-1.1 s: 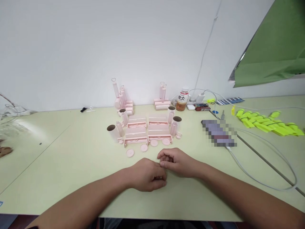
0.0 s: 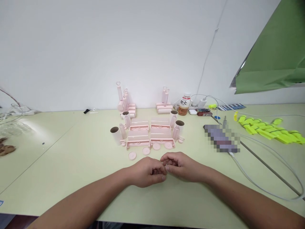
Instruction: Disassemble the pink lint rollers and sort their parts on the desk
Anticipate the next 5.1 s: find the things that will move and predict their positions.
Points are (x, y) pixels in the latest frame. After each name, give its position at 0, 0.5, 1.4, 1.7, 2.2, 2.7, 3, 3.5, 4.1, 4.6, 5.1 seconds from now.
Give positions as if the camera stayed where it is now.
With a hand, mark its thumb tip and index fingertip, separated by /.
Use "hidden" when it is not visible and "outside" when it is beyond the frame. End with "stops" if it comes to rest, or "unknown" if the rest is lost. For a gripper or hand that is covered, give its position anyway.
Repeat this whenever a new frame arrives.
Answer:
white lint roll: (179, 128) (179, 128) (179, 128) (179, 128) (184, 129) (196, 131) (176, 154) (174, 164) (173, 165) (171, 163) (173, 161)
round pink end cap: (156, 146) (156, 146) (156, 146) (156, 146) (157, 165) (157, 170) (157, 168) (159, 159) (157, 152) (162, 159) (166, 153)
left hand: (163, 180)/(164, 179) (163, 180)/(163, 180) (164, 179)/(164, 179) (158, 166)/(162, 153) (159, 169)/(162, 159) (163, 175)/(161, 161) (159, 176)/(157, 169) (159, 162)/(161, 156) (157, 154)/(152, 155) (163, 165)/(161, 155) (165, 173)/(166, 152)
right hand: (165, 169)/(161, 166) (165, 170)/(161, 168) (187, 133)/(182, 124) (182, 135)/(178, 124) (187, 130)/(185, 129) (198, 132)/(204, 122) (174, 156)/(173, 140) (169, 164)/(162, 151) (168, 165)/(162, 149) (168, 167)/(161, 150) (170, 161)/(166, 143)

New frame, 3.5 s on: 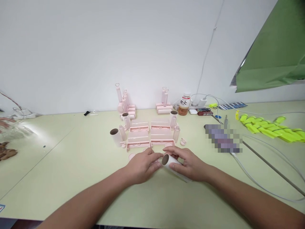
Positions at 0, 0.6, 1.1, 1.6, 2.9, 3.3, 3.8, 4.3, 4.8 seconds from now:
white lint roll: (175, 166) (174, 167) (171, 165) (173, 163) (156, 162) (154, 156) (152, 153) (152, 152) (156, 153)
round pink end cap: (159, 161) (157, 154) (162, 160) (166, 155) hidden hidden hidden hidden hidden
round pink end cap: hidden hidden hidden hidden (171, 162) (170, 163) (173, 164) (170, 152) (168, 153)
left hand: (160, 164)/(162, 158) (158, 156)/(152, 156) (163, 167)/(162, 156) (166, 175)/(166, 153) (148, 149)/(146, 151) (146, 144)/(144, 148) (143, 141)/(141, 147) (143, 141)/(142, 147) (147, 143)/(146, 149)
right hand: (170, 166)/(162, 152) (169, 167)/(162, 150) (169, 169)/(162, 151) (171, 162)/(166, 144) (167, 166)/(163, 161) (171, 167)/(169, 166) (176, 166)/(175, 167) (172, 157)/(171, 154) (170, 158)/(170, 156)

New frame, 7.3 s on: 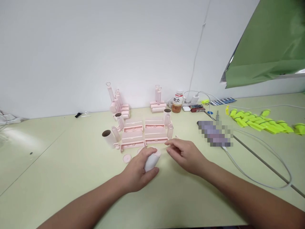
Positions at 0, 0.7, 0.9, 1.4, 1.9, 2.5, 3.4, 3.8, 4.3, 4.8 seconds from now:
white lint roll: (152, 162) (147, 156) (146, 156) (141, 152) (149, 161) (151, 163) (152, 165) (157, 170) (155, 170) (155, 165)
round pink end cap: (157, 153) (150, 146) (150, 146) (141, 137) (152, 145) (155, 148) (156, 147) (164, 160) (164, 171) (164, 165)
pink roller frame: (156, 141) (156, 141) (160, 145) (160, 167) (160, 179) (159, 178) (162, 178) (161, 181) (164, 168) (163, 164)
left hand: (156, 170)/(157, 151) (152, 163)/(148, 144) (152, 163)/(147, 144) (141, 143)/(138, 133) (150, 148)/(151, 142) (153, 152)/(153, 144) (152, 151)/(157, 149) (157, 169)/(165, 154) (163, 179)/(155, 170) (164, 173)/(153, 164)
right hand: (168, 151)/(163, 146) (172, 152)/(169, 147) (172, 152)/(173, 151) (171, 153)/(167, 153) (161, 157)/(165, 161) (162, 153)/(164, 160) (162, 150)/(164, 161) (163, 159)/(161, 169) (164, 173)/(169, 170) (164, 168)/(168, 166)

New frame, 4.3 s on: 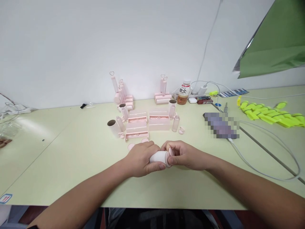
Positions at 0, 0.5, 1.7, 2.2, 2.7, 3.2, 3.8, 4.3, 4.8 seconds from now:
white lint roll: (158, 158) (158, 154) (156, 149) (157, 148) (156, 148) (146, 144) (144, 145) (146, 146) (148, 149)
round pink end cap: (168, 159) (168, 154) (163, 147) (164, 145) (165, 144) hidden hidden hidden hidden
pink roller frame: (171, 153) (170, 150) (165, 147) (165, 147) (164, 152) (153, 144) (152, 146) (154, 148) (156, 151)
translucent pink handle: (176, 123) (176, 123) (176, 123) (176, 123) (176, 123) (178, 122) (166, 150) (169, 151) (172, 151)
left hand: (166, 166)/(159, 158) (167, 161)/(156, 153) (163, 154)/(152, 148) (159, 155)/(156, 148) (159, 155)/(158, 145) (152, 143)/(150, 137) (150, 143)/(149, 136) (154, 144)/(151, 138) (158, 146)/(154, 139)
right hand: (168, 161)/(173, 158) (168, 157)/(171, 155) (164, 152)/(162, 147) (164, 152)/(160, 143) (172, 134)/(170, 130) (175, 130)/(171, 125) (170, 155)/(164, 149) (171, 154)/(162, 151) (170, 150)/(164, 145)

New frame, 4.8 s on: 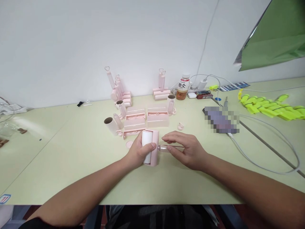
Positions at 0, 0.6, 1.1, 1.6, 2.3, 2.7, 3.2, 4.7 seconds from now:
white lint roll: (147, 146) (140, 140) (137, 137) (138, 138) (141, 141) (142, 142) (147, 153) (147, 132)
pink roller frame: (155, 148) (148, 140) (145, 137) (146, 138) (149, 142) (149, 143) (162, 152) (155, 134)
translucent pink handle: (170, 148) (167, 140) (162, 134) (162, 138) (166, 144) (167, 145) (185, 150) (173, 136)
pink handle cap with heart loop: (181, 127) (182, 124) (180, 132) (178, 137) (187, 147) (188, 148) hidden (198, 142)
translucent pink roller cover: (158, 122) (158, 122) (158, 122) (158, 122) (158, 122) (158, 122) (160, 121) (137, 130)
left hand: (157, 143)/(153, 135) (149, 135)/(145, 131) (145, 131)/(142, 128) (146, 132)/(143, 128) (150, 136)/(146, 132) (151, 137)/(146, 133) (158, 125)/(158, 120) (139, 128)/(135, 118)
right hand: (169, 147)/(163, 142) (177, 123)/(176, 120) (177, 127)/(177, 130) (173, 132)/(167, 133) (185, 123)/(181, 145) (181, 125)/(184, 146) (223, 127)/(217, 151) (197, 123)/(195, 141)

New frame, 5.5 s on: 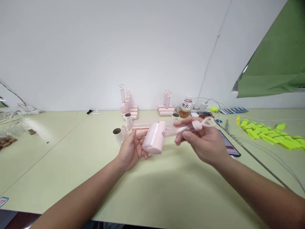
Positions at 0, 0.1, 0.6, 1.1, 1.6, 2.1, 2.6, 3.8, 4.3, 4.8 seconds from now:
white lint roll: (151, 139) (152, 128) (147, 108) (144, 110) stops
white lint roll: (119, 136) (119, 136) (119, 136) (119, 136) (119, 136) (119, 136) (118, 136) (178, 146) (170, 153) (169, 154)
round pink end cap: hidden hidden (147, 153) (147, 153) (147, 153) (147, 153) (147, 153) (150, 155) (151, 163) (155, 154)
pink roller frame: (159, 137) (157, 124) (147, 105) (144, 107) stops
translucent pink handle: (178, 130) (170, 114) (148, 97) (145, 100) stops
pink handle cap with heart loop: (202, 124) (188, 103) (148, 88) (145, 93) stops
translucent pink roller cover: (148, 140) (150, 130) (147, 109) (144, 111) stops
left hand: (139, 130)/(153, 136) (142, 136)/(153, 142) (164, 171)/(166, 173) (165, 173)/(167, 174) (165, 175)/(168, 175) (164, 174)/(166, 174) (121, 132)/(118, 132) (148, 158)/(146, 159) (151, 163)/(150, 161) (157, 154)/(156, 153)
right hand: (181, 131)/(180, 124) (172, 113)/(174, 108) (146, 94)/(148, 94) (143, 98)/(144, 98) (149, 97)/(150, 96) (166, 114)/(165, 115) (167, 156)/(166, 159) (171, 151)/(171, 144) (166, 162)/(167, 155) (165, 164)/(164, 155)

